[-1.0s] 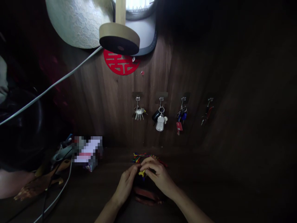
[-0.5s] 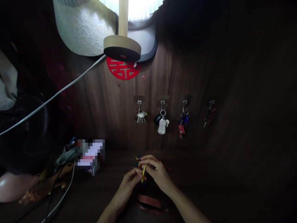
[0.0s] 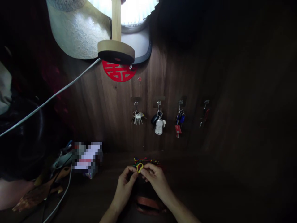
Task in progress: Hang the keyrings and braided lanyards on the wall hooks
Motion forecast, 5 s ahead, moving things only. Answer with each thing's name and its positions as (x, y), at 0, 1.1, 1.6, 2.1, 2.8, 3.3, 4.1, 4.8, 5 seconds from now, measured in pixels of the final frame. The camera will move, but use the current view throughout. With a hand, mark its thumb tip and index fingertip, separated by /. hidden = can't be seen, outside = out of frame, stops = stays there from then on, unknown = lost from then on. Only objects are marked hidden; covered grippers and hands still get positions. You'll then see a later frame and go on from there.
yellow loop keyring: (140, 168) (210, 132) (212, 115) (208, 116) stops
brown strap keychain: (149, 204) (149, 204) (149, 204) (149, 204) (149, 204) (149, 204) (151, 207) (129, 178) (129, 176)
left hand: (138, 172)/(138, 175) (146, 179)/(144, 180) unknown
right hand: (140, 169)/(140, 172) (212, 125)/(209, 129) (215, 109)/(213, 112) (210, 114)/(208, 116) (205, 132)/(204, 128) (182, 148)/(179, 146) (163, 177)/(158, 179) (156, 180)/(151, 184) (146, 185)/(139, 186)

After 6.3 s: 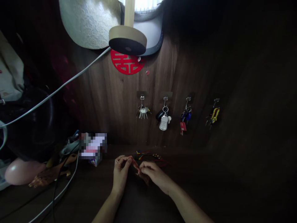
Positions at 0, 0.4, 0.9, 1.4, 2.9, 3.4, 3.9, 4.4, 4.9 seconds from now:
brown strap keychain: (138, 170) (145, 165) (155, 164) (165, 162) (224, 112) (219, 110) (217, 112) (215, 117) (214, 119)
left hand: (131, 159)/(131, 161) (135, 160)/(136, 156) (157, 165)/(155, 155) (169, 165)/(165, 147) unknown
right hand: (141, 171)/(140, 175) (154, 166)/(154, 168) (165, 164)/(158, 166) (171, 167)/(166, 161) (232, 108)/(229, 110) (225, 109)/(224, 110) (218, 112)/(219, 114) (217, 126)/(213, 128) (204, 140)/(205, 139)

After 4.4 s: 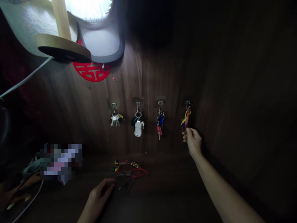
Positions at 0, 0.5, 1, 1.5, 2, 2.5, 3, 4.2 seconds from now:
red cord keyring: (137, 174) (137, 174) (137, 174) (137, 174) (138, 174) (137, 175) (138, 175) (117, 187)
left hand: (112, 186)/(115, 182) (110, 187)/(114, 183) (113, 195)/(120, 186) (118, 207)/(126, 188) (115, 203)/(122, 203) (116, 202)/(113, 210) (114, 202)/(118, 195) (105, 194)/(110, 195)
right hand: (187, 128)/(185, 130) (176, 143)/(179, 142) (149, 160)/(149, 157) (139, 173)/(134, 170) (144, 174)/(137, 171) (137, 181)/(136, 182) (138, 174)/(137, 175) (111, 184)/(111, 179)

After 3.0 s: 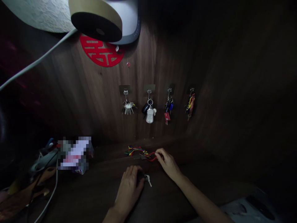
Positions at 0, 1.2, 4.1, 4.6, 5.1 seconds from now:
red cord keyring: (151, 157) (141, 166) (196, 103) stops
left hand: (141, 179)/(143, 173) (140, 172)/(141, 172) unknown
right hand: (157, 154)/(155, 155) (144, 162)/(140, 160) (197, 95)/(197, 98) (199, 108)/(198, 106) (189, 125)/(186, 123)

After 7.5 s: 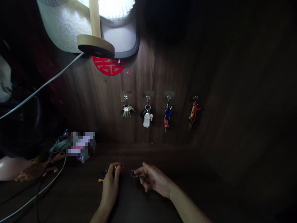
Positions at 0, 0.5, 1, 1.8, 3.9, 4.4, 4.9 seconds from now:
multicolored braided lanyard with keys: (117, 168) (117, 169) (125, 164) (142, 163) (190, 114) stops
left hand: (120, 167)/(121, 166) (123, 166)/(122, 166) (129, 159)/(127, 159) (145, 166)/(147, 160) unknown
right hand: (143, 162)/(135, 175) (137, 176)/(135, 173) (141, 169)/(136, 171) (155, 170)/(155, 165) (200, 109)/(200, 110) (196, 121)/(198, 120) (189, 137)/(189, 135)

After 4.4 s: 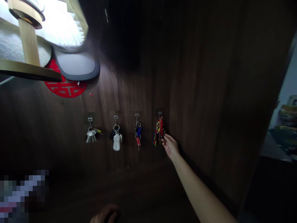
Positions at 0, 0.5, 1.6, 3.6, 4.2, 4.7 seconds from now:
right hand: (163, 136)/(165, 134) (158, 154)/(159, 151) (116, 218)/(113, 216) (116, 202)/(109, 203) (97, 122)/(90, 120) (97, 123)/(90, 122)

